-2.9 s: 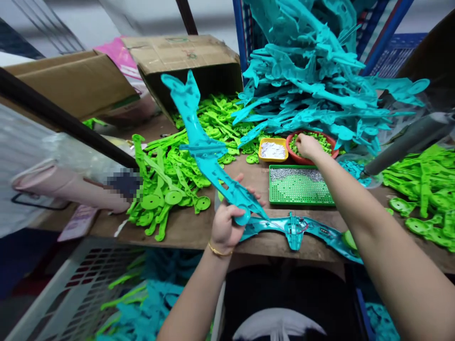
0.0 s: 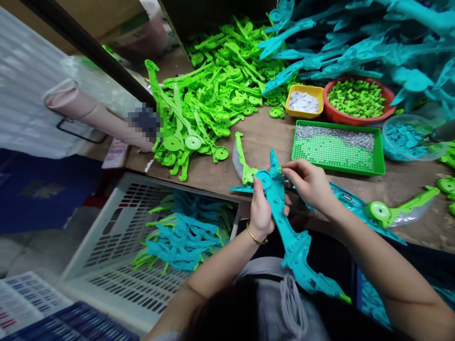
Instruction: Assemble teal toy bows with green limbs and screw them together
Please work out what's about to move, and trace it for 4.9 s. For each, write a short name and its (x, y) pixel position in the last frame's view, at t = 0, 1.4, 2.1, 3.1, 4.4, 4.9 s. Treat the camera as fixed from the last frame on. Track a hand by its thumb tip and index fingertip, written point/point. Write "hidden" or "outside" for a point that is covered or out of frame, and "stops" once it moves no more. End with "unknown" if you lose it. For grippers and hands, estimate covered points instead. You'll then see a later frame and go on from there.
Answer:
teal bow cover shell: (295, 251) (333, 163) (332, 182) (319, 191) (323, 189) (350, 186)
teal bow base with green limbs: (334, 194) (334, 194) (334, 194) (334, 194) (331, 193) (366, 189)
right hand: (284, 170)/(282, 172) (365, 195)/(367, 170) (366, 201)/(366, 182) (351, 203)/(348, 182) (401, 217)/(392, 221) (389, 242)/(383, 233)

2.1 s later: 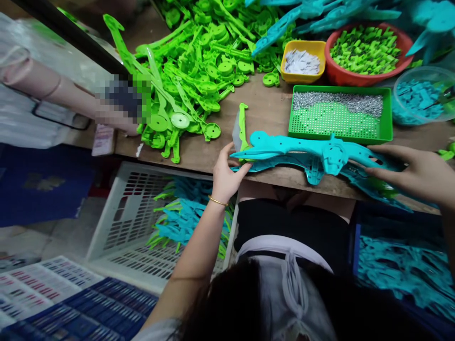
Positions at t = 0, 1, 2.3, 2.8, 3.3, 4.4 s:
teal bow cover shell: (332, 154) (317, 163) (323, 161) (352, 155) (356, 155) (357, 171)
teal bow base with green limbs: (313, 169) (313, 169) (295, 167) (302, 164) (304, 164) (315, 181)
left hand: (250, 164)/(234, 145) (220, 168)/(220, 156) (386, 182)/(364, 177) (384, 182)/(366, 174) (385, 180)/(366, 173) (396, 164)/(360, 169)
right hand: (369, 170)/(370, 151) (352, 174)/(350, 153) (405, 185)/(394, 190) (389, 210)/(384, 202) (389, 208)/(385, 199) (422, 193)/(399, 195)

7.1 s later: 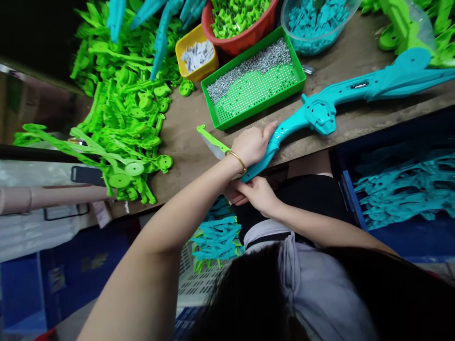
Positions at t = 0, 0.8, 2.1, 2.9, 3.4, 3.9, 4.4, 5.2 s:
teal bow cover shell: (319, 113) (288, 129) (276, 146) (274, 145) (274, 148) (275, 149) (277, 146) (306, 129)
teal bow base with green limbs: (319, 118) (287, 136) (276, 151) (275, 151) (274, 153) (275, 154) (277, 151) (309, 133)
small teal switch cap: hidden hidden outside (294, 113) (292, 121) hidden hidden hidden
left hand: (276, 123)/(266, 145) (247, 134)/(241, 153) (229, 139)/(228, 157) (231, 139)/(227, 158) (231, 140)/(226, 159) (229, 144)/(225, 160) (231, 144)/(227, 159) (199, 126)/(205, 131)
right hand: (227, 182)/(233, 192) (433, 95)/(380, 120) (339, 3)/outside (298, 115)/(297, 118) (298, 123)/(297, 127) (298, 127)/(296, 126) (278, 127)/(273, 118) outside

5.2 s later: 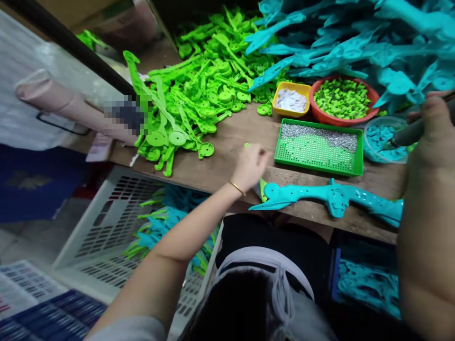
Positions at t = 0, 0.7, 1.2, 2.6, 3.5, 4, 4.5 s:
teal bow cover shell: (337, 198) (337, 198) (337, 198) (337, 198) (359, 197) (327, 188) (355, 192)
teal bow base with green limbs: (337, 203) (337, 203) (337, 203) (337, 203) (360, 202) (328, 192) (357, 196)
gray electric screwdriver: (427, 126) (324, 102) (317, 98) (312, 106) (272, 120) (307, 107) (316, 109)
left hand: (270, 155)/(267, 159) (251, 148)/(248, 145) (259, 151)/(256, 148) (257, 152)/(252, 144) (267, 170)/(259, 156) (260, 165)/(256, 161) (268, 176)/(254, 162)
right hand: (432, 99)/outside (306, 108)/(309, 99) (304, 102)/(312, 92) (301, 112)/(311, 109) (257, 135)/(270, 126) (300, 108)/(317, 96) (302, 114)/(308, 113)

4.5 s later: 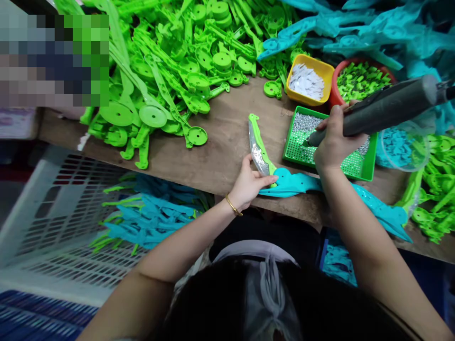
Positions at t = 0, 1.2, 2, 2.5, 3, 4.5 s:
teal bow cover shell: (353, 192) (345, 195) (354, 193) (345, 199) (342, 199) (334, 210)
teal bow base with green limbs: (353, 196) (345, 200) (354, 197) (346, 202) (342, 203) (334, 212)
gray electric screwdriver: (377, 111) (368, 140) (384, 111) (352, 163) (363, 155) (346, 195)
left hand: (280, 178)/(259, 157) (280, 177)/(262, 159) (274, 171)/(262, 161) (275, 172)/(263, 161) (273, 170)/(260, 156) (265, 188)/(250, 184)
right hand: (337, 108)/(342, 108) (306, 143)/(322, 125) (342, 108)/(359, 104) (287, 170)/(307, 147) (309, 144)/(328, 127) (271, 191)/(291, 163)

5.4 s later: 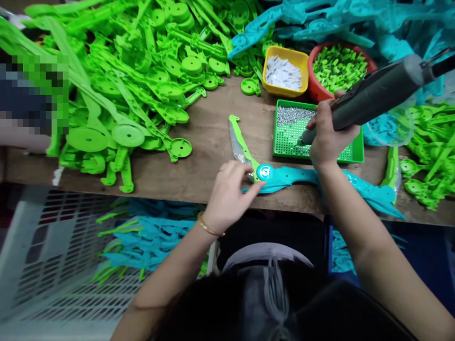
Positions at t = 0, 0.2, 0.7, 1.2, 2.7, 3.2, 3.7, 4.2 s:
teal bow cover shell: (314, 177) (323, 182) (290, 175) (290, 175) (308, 183) (307, 180) stops
teal bow base with green limbs: (314, 181) (323, 186) (290, 181) (290, 180) (308, 186) (307, 185) stops
gray electric screwdriver: (370, 97) (388, 105) (365, 148) (365, 142) (382, 130) (378, 109) (405, 131) (398, 123)
left hand: (265, 183)/(256, 175) (297, 193)/(288, 166) (294, 183)/(281, 168) (293, 185)/(276, 169) (282, 181)/(274, 172) (291, 184)/(287, 172) (307, 201)/(296, 163) (304, 199)/(295, 163)
right hand: (322, 102)/(330, 97) (352, 99)/(368, 88) (315, 153)/(331, 135) (300, 150)/(317, 128) (315, 138)/(338, 115) (329, 113)/(343, 102) (351, 135)/(374, 117) (346, 123)/(365, 111)

